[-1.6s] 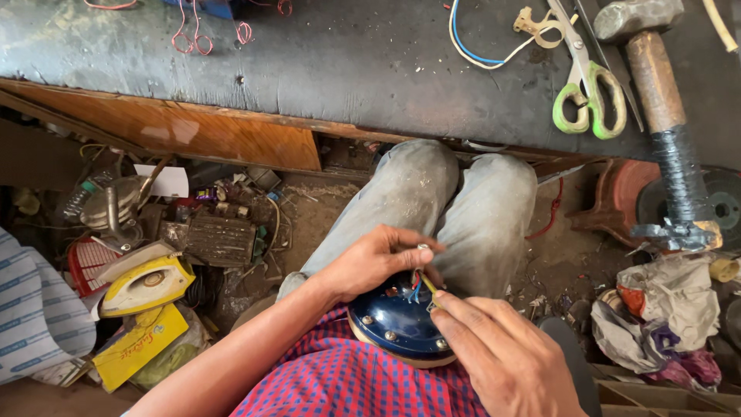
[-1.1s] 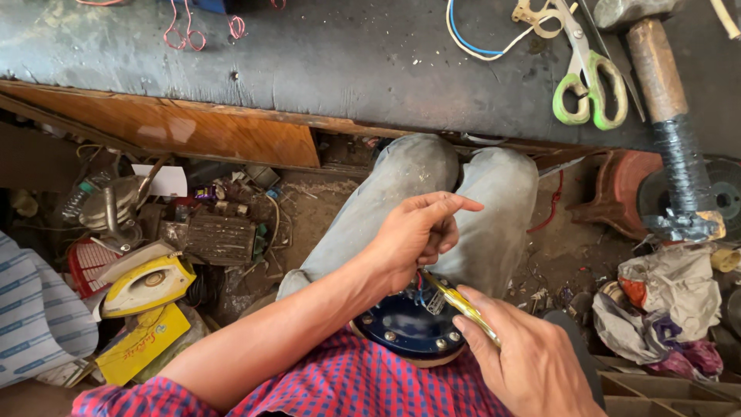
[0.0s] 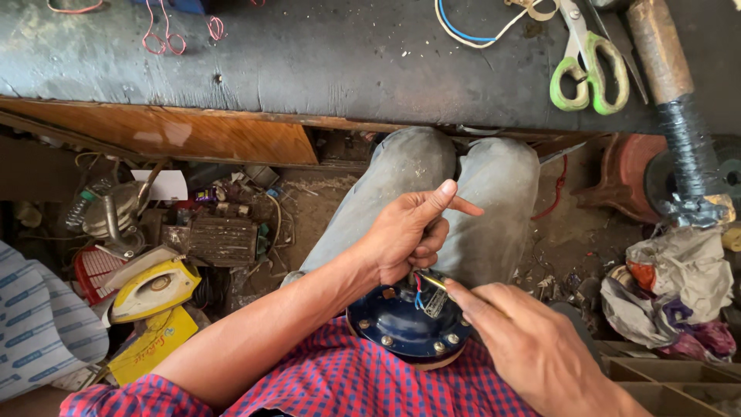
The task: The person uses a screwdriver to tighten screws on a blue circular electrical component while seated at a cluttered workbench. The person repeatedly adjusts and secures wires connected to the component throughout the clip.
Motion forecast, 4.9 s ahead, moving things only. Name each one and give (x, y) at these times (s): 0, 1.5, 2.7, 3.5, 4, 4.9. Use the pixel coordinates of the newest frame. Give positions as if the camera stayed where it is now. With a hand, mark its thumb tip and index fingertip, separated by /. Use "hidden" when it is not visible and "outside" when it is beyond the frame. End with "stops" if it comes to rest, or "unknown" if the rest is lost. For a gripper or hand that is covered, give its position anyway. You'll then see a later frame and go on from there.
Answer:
yellow tester screwdriver: (440, 285) (456, 294) (443, 287) (438, 289) (443, 291) (438, 287)
left hand: (448, 182)/(476, 215) (453, 195)/(476, 224) (448, 189)/(482, 230) (450, 191)/(481, 231) unknown
right hand: (471, 320)/(449, 281) (465, 314)/(453, 276) (490, 326)/(456, 288) (471, 327)/(458, 301) (484, 329)/(457, 299) (476, 333)/(446, 294)

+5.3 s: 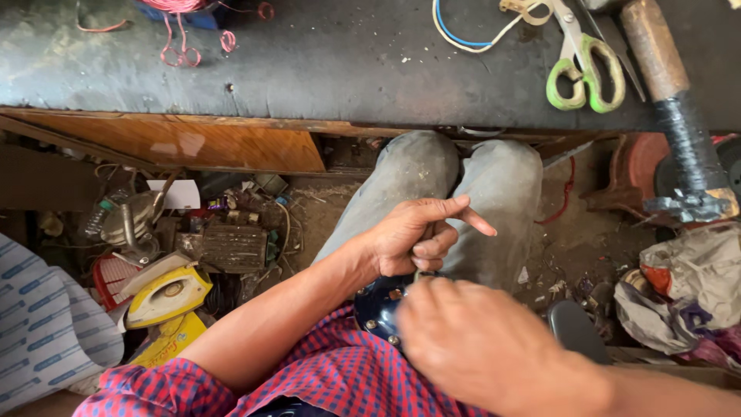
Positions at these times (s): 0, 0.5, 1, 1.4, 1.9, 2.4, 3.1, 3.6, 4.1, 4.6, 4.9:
yellow tester screwdriver: (445, 294) (448, 309) (480, 299) (506, 291) (466, 305) (436, 304) (449, 310) (431, 303) (524, 307) (456, 306) (471, 293)
blue round fan motor with wires: (384, 313) (407, 320) (374, 315) (415, 316) (412, 318) (403, 320) (409, 318) (402, 320) (415, 317) stops
right hand: (422, 332)/(428, 316) (450, 336)/(441, 319) (411, 326)/(401, 310) (488, 294)/(527, 283) (448, 305)/(486, 300) (418, 304)/(440, 303) (430, 309)/(455, 309) (417, 312)/(426, 304) (484, 294)/(486, 284) (431, 293)/(432, 281) (438, 287)/(441, 274)

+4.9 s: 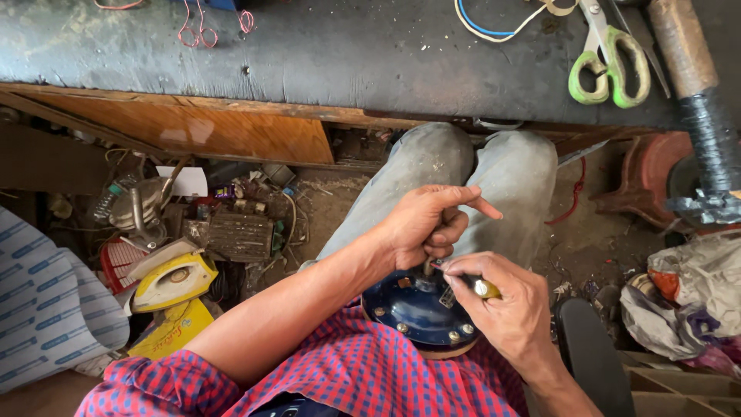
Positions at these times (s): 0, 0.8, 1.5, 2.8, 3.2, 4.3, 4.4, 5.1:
yellow tester screwdriver: (482, 287) (450, 325) (522, 333) (448, 275) (499, 295) (501, 276) (501, 276) (471, 270)
left hand: (473, 189)/(492, 217) (472, 193)/(492, 219) (451, 277)/(456, 259) (445, 295)/(456, 254) (450, 299)/(456, 255) (447, 229)/(465, 183) (453, 211)/(469, 176) (464, 172)/(488, 201)
right hand: (449, 280)/(452, 267) (453, 309)/(438, 286) (505, 305)/(491, 280) (467, 328)/(454, 305) (481, 298)/(488, 289) (484, 287)/(480, 257) (485, 286)/(482, 260) (490, 285)/(473, 259)

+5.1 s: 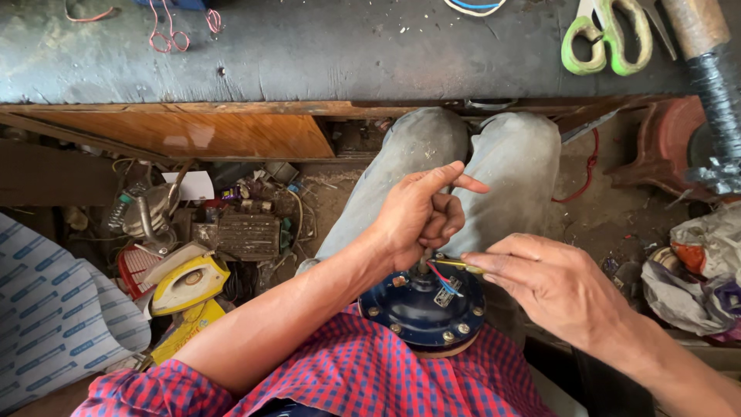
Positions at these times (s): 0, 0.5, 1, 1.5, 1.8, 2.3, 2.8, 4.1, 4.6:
yellow tester screwdriver: (465, 266) (474, 276) (445, 262) (459, 261) (479, 276) (465, 270) (435, 257) (439, 260) (481, 275)
left hand: (452, 164)/(480, 192) (457, 165)/(485, 205) (453, 173)/(479, 206) (464, 195)/(484, 202) (450, 173)/(472, 201) (456, 173)/(474, 206) (451, 175)/(475, 206) (451, 180)/(480, 210) (456, 189)/(480, 215)
right hand: (486, 282)/(467, 256) (477, 294)/(464, 261) (500, 281)/(461, 258) (483, 281)/(465, 256) (472, 290)/(462, 257) (482, 292)/(465, 259) (490, 279)/(451, 254) (480, 292)/(454, 257) (483, 292)/(463, 262)

